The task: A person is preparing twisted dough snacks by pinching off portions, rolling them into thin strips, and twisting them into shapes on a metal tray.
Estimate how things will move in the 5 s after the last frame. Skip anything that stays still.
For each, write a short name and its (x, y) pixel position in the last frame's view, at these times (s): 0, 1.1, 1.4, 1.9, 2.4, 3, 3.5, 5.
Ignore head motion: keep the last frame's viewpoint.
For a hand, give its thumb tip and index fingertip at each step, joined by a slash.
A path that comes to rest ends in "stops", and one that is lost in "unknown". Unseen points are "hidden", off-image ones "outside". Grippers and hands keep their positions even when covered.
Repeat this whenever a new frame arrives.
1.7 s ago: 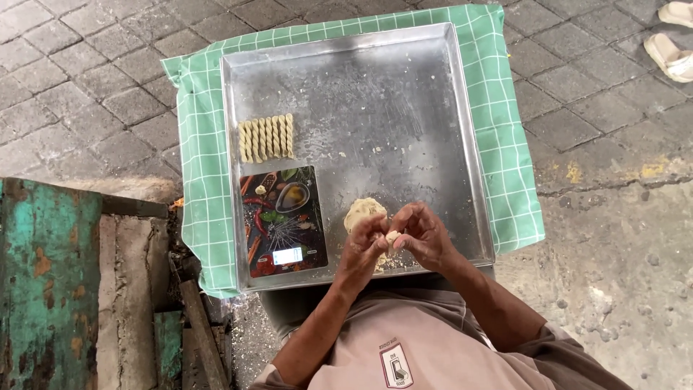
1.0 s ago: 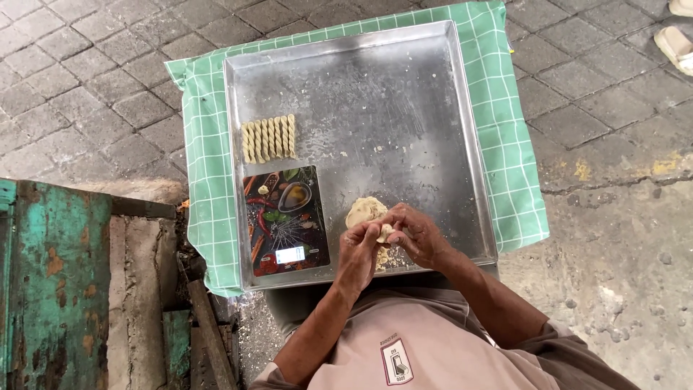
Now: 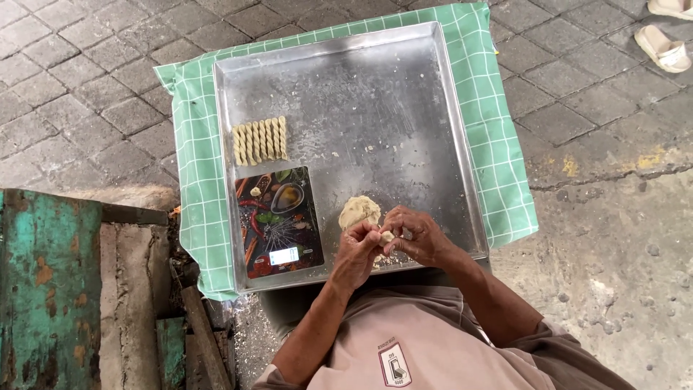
small dough piece: (387, 236) (391, 225) (389, 224) (389, 233) (393, 229) (387, 228) (394, 224) hidden
left hand: (380, 230)/(380, 237) (390, 230)/(395, 235) (389, 226)/(388, 232) (384, 227)/(391, 236) (392, 234)/(390, 231) (387, 228)/(383, 228) (390, 226)/(390, 223) (378, 274)/(369, 271)
right hand: (383, 249)/(389, 239) (390, 231)/(395, 217) (391, 238)/(385, 219) (387, 246)/(390, 223) (394, 240)/(393, 234) (388, 230)/(387, 226) (391, 224)/(388, 213) (385, 159)/(389, 128)

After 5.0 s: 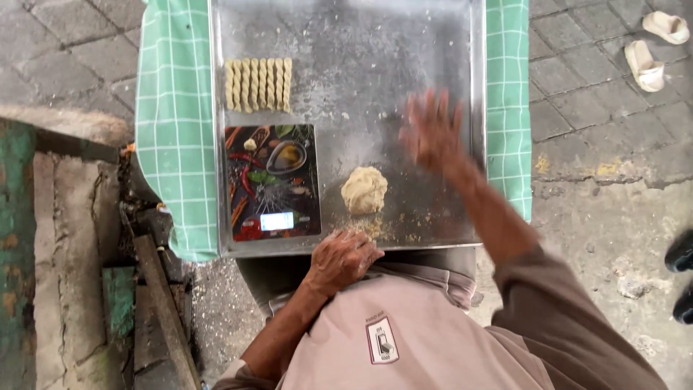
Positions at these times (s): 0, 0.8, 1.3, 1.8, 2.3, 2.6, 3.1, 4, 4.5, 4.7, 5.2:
small dough piece: hidden hidden hidden (425, 133) (429, 163) hidden hidden (421, 117) (421, 112) (421, 111) (432, 158)
right hand: (405, 130)/(413, 97) (403, 160)/(414, 128) (403, 116)/(418, 83) (398, 101)/(412, 64) (400, 166)/(417, 133) (401, 144)/(407, 114) (396, 121)/(411, 85) (391, 95)/(401, 57) (395, 133)/(405, 101) (389, 66)/(407, 35) (394, 189)/(411, 151)

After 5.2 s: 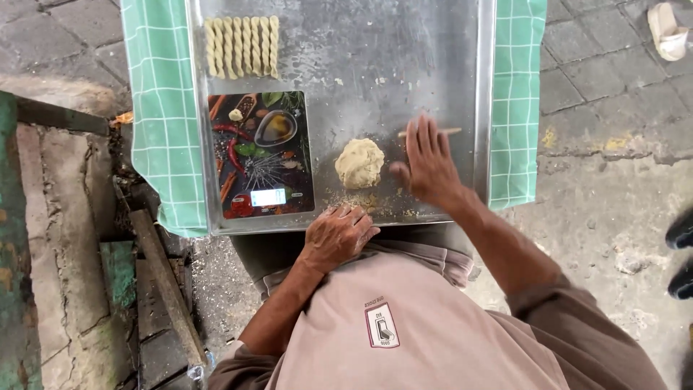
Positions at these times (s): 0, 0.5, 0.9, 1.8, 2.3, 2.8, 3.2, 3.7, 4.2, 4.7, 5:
small dough piece: (430, 132) (421, 75) (425, 126) (425, 128) (419, 92) (423, 138) (414, 90) (423, 126) (417, 102) (423, 133) (415, 85)
right hand: (389, 165)/(409, 123) (392, 29)/outside (391, 160)/(404, 126) (390, 145)/(406, 108) (393, 39)/outside (392, 158)/(404, 121) (385, 45)/(393, 6) (397, 136)/(408, 100) (374, 49)/(387, 8) (395, 122)/(407, 87) (406, 31)/outside

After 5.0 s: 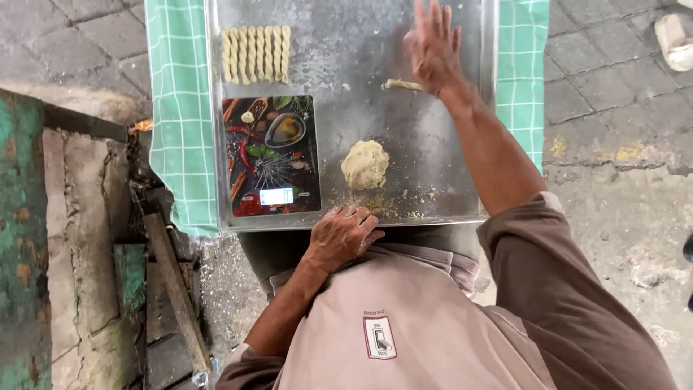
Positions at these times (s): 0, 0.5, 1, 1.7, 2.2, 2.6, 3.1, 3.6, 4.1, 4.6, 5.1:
small dough piece: (418, 87) (421, 91) (415, 91) (424, 77) (423, 101) (428, 85) (423, 109) (424, 62) (426, 105) (428, 74) (429, 93)
right hand: (408, 34)/outside (437, 99)/(440, 100) (377, 63)/(387, 25) (394, 69)/(407, 45) (432, 102)/(434, 83) (416, 57)/(428, 21) (373, 101)/(382, 64) (383, 18)/outside (379, 114)/(384, 88) (375, 36)/outside (378, 65)/(385, 28)

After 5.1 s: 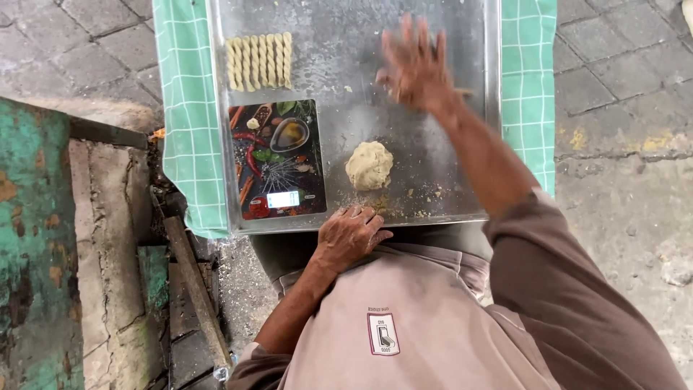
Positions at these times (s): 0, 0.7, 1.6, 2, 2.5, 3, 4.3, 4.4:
small dough piece: (433, 91) (434, 121) (431, 122) (432, 122) (429, 120) (430, 120) (425, 79) (425, 74)
right hand: (379, 65)/(386, 27) (405, 164)/(422, 128) (466, 124)/(469, 124) (478, 126)/(469, 129) (392, 162)/(396, 155) (453, 110)/(462, 80) (370, 43)/(376, 5) (368, 33)/outside

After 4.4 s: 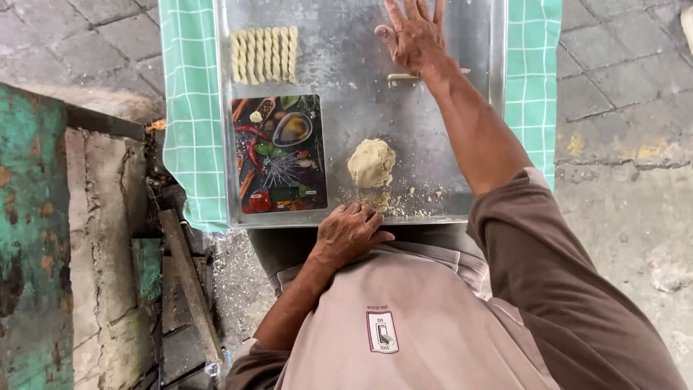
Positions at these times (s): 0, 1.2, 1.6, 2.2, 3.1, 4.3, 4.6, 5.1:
small dough piece: (429, 74) (427, 76) (425, 122) (411, 146) (405, 151) (403, 149) (405, 149) (400, 154)
left hand: (395, 234)/(377, 216) (388, 236)/(374, 219) (377, 171)/(383, 151) (399, 166)/(405, 150) (398, 167)/(400, 159) (392, 169)/(393, 157) (398, 170)/(400, 159) (390, 171)/(380, 156)
right hand: (374, 31)/outside (436, 74)/(433, 78) (431, 116)/(421, 116) (413, 147)/(404, 132) (416, 145)/(414, 138) (413, 144)/(410, 144) (419, 145)/(417, 145) (414, 163)/(415, 157)

